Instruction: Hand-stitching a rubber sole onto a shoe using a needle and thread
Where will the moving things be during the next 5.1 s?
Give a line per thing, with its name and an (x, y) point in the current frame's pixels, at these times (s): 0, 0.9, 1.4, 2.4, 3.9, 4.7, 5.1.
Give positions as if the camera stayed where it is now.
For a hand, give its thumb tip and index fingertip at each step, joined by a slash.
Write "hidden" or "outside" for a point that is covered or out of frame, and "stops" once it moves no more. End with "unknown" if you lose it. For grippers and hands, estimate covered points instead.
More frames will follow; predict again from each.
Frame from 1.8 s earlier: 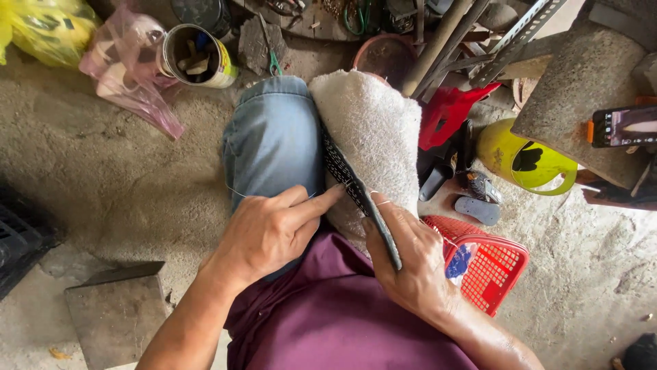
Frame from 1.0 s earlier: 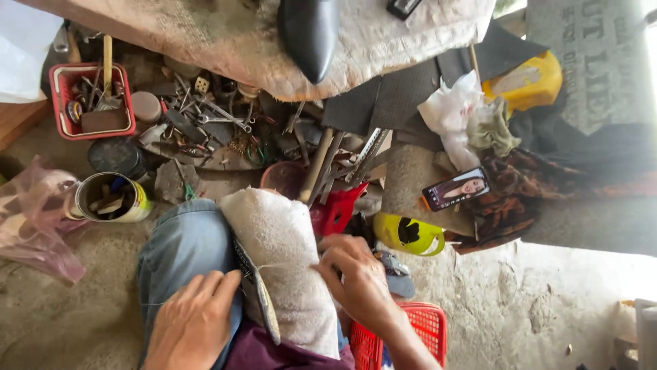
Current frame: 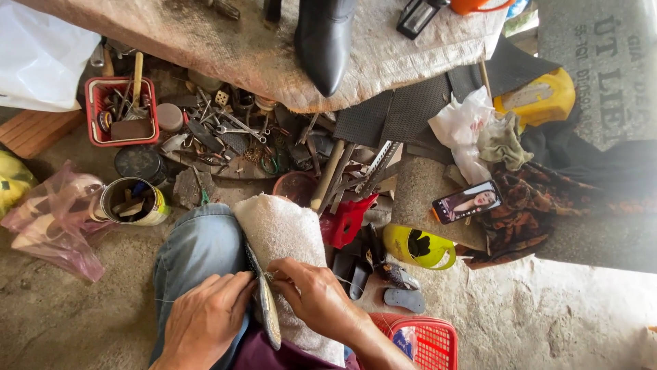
black stitched rubber sole: (264, 295) (281, 271) (292, 262) (289, 263) (273, 275) (291, 270) (292, 264)
stitching awl needle: (255, 277) (258, 278) (278, 272) (275, 274) (267, 294) (291, 301) (297, 297)
white thread: (267, 274) (258, 270) (269, 265) (270, 267) (198, 290) (213, 293) (213, 294)
left hand: (250, 290)/(246, 282) (288, 292)/(244, 299) (265, 275)/(266, 260) (269, 274)/(255, 292) (259, 290)/(256, 274) (276, 296)/(287, 271) (281, 299)/(285, 269)
right hand: (279, 287)/(274, 271) (325, 301)/(325, 284) (315, 281)/(302, 261) (309, 281)/(304, 278) (281, 267)/(278, 252) (323, 330)/(308, 281) (315, 314)/(316, 298)

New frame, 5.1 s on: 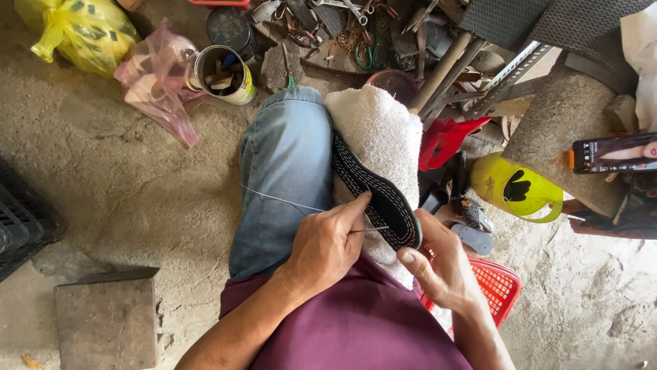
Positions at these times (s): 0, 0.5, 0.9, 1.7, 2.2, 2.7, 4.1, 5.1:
black stitched rubber sole: (376, 191) (383, 182) (381, 182) (372, 193) (347, 198) (345, 198) (375, 192) (372, 190)
stitching awl needle: (374, 229) (361, 184) (365, 186) (366, 186) (339, 190) (344, 188) (324, 198) (364, 203)
white thread: (285, 201) (278, 199) (278, 199) (278, 199) (376, 187) (360, 187) (341, 193) (349, 186)
left hand: (356, 226)/(366, 195) (338, 215)/(353, 188) (342, 214)/(360, 193) (331, 202)/(362, 189) (317, 199)/(323, 189) (339, 188)/(332, 196) (338, 220)/(309, 216) (362, 205)/(366, 201)
right hand: (393, 255)/(394, 235) (386, 200)/(388, 191) (388, 198)/(386, 192) (377, 215)/(380, 188) (403, 228)/(408, 214) (383, 223)/(378, 219) (394, 214)/(393, 187) (394, 211)/(393, 221)

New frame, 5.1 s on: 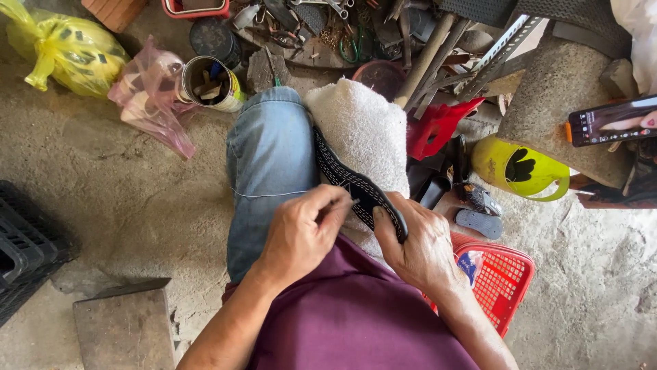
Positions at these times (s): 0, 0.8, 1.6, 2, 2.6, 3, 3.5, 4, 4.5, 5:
black stitched rubber sole: (359, 188) (359, 195) (337, 202) (342, 204) (364, 195) (370, 190) (374, 183) (372, 183) (361, 192) (356, 190)
stitching awl needle: (349, 203) (352, 207) (80, 213) (338, 236) (367, 239) (368, 228) (356, 184) (356, 186) (351, 189) (343, 189)
white thread: (334, 187) (339, 191) (279, 202) (266, 210) (275, 209) (272, 210) (266, 201) stops
left hand: (346, 206)/(350, 201) (336, 209)/(337, 204) (95, 224)/(78, 217) (329, 225)/(333, 216) (349, 228)/(364, 205) (351, 221)/(362, 196) (335, 216)/(352, 193) (334, 217)/(354, 196) (320, 205)/(348, 190) (324, 207)/(341, 187)
right hand: (379, 209)/(380, 219) (382, 219)/(386, 232) (432, 187)/(444, 162) (375, 206)/(374, 212) (382, 275)/(384, 224) (383, 214)/(384, 205) (391, 203)/(386, 205) (391, 204)/(386, 203) (373, 217)/(370, 198) (374, 246)/(381, 211)

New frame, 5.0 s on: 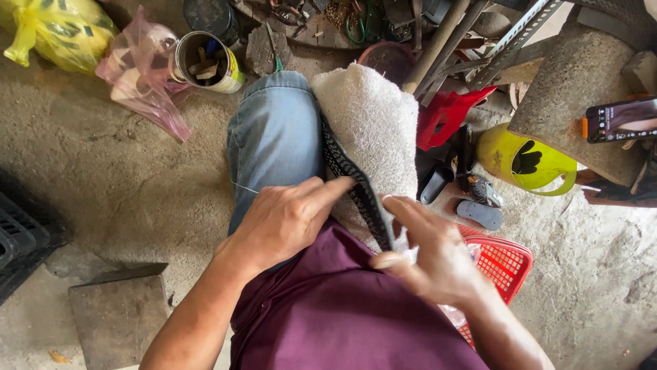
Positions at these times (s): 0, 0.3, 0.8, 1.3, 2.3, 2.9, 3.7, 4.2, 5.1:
black stitched rubber sole: (360, 185) (343, 190) (339, 191) (332, 190) (356, 181) (353, 181) (361, 179) (360, 179) (348, 191)
stitching awl needle: (347, 185) (342, 184) (334, 184) (294, 197) (324, 179) (342, 194) (347, 194) (352, 204) (47, 295)
white thread: (246, 188) (364, 174) (348, 179) (324, 186) (320, 184) (341, 184) (340, 181) (347, 184) (264, 199)
left hand: (327, 203)/(345, 183) (321, 201)/(328, 187) (329, 191)/(332, 184) (292, 201)/(266, 210) (326, 206)/(328, 195) (342, 208)/(350, 207) (344, 195)/(327, 204) (354, 202)/(331, 219) outside/(12, 284)
right hand: (379, 246)/(386, 208) (384, 185)/(388, 165) (371, 194)/(365, 178) (354, 201)/(354, 172) (370, 216)/(376, 173) (373, 204)/(364, 187) (377, 204)/(384, 213) (380, 204)/(384, 210) (351, 264)/(367, 210)

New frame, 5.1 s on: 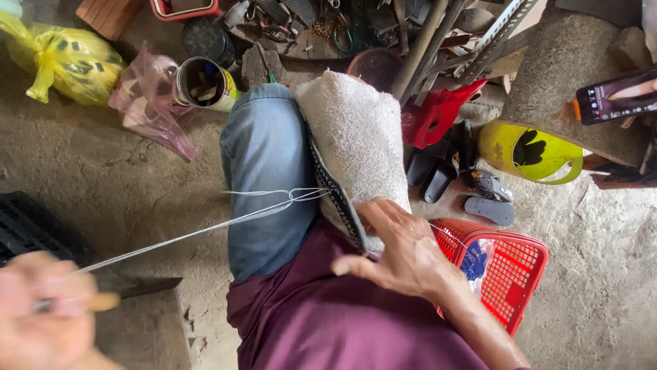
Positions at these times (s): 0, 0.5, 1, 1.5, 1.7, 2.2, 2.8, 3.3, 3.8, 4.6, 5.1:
black stitched rubber sole: (337, 193) (328, 196) (336, 195) (349, 191) (350, 188) (362, 175) (363, 175) (355, 177) (343, 175) (327, 188) (324, 192)
stitching awl needle: (67, 303) (206, 267) (330, 234) (347, 233) (353, 233) (341, 194) (357, 183) (352, 183) (339, 186) (320, 189) (309, 194)
white thread: (267, 209) (293, 196) (259, 211) (265, 209) (268, 207) (276, 206) (276, 206) (276, 206) (276, 206) (341, 200) (331, 190)
left hand: (20, 288)/(36, 293) (207, 214)/(202, 201) (325, 219)/(337, 204) (334, 216)/(348, 200) (337, 215)/(350, 197) (326, 213)/(338, 193) (334, 211)/(356, 190) (323, 207)/(349, 187) (330, 204)/(352, 179) (320, 194)/(320, 196) (315, 205)/(286, 209)
right hand: (340, 263)/(358, 211) (383, 190)/(384, 164) (416, 218)/(400, 230) (368, 269)/(368, 219) (369, 262)/(368, 223) (381, 193)/(381, 200) (382, 198)/(383, 207) (371, 205)/(373, 190) (364, 219)/(367, 194) (363, 219)/(354, 218) (345, 206)/(340, 173)

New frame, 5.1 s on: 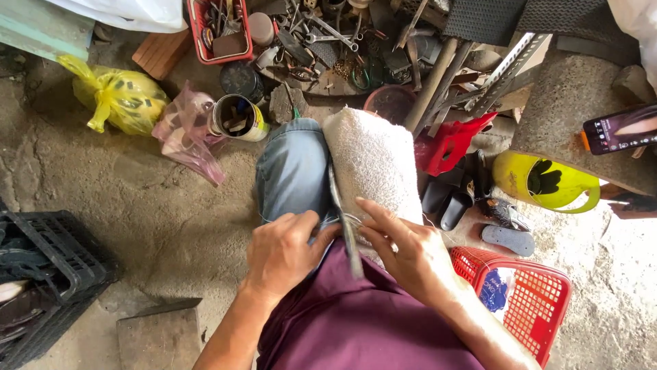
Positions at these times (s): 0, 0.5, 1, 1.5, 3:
black stitched rubber sole: (344, 219) (352, 224) (372, 209) (370, 208) (350, 221)
stitching awl needle: (330, 221) (327, 227) (340, 238) (374, 251) (324, 260)
white thread: (351, 218) (359, 231) (336, 221) (368, 225) (321, 232)
left hand: (335, 231)/(308, 234) (347, 248)/(313, 245) (340, 244)/(328, 240) (375, 250)/(374, 251) (323, 254)/(310, 216)
right hand: (364, 233)/(360, 202) (403, 287)/(399, 292) (399, 224)/(390, 206) (387, 224)/(378, 213) (420, 258)/(410, 256)

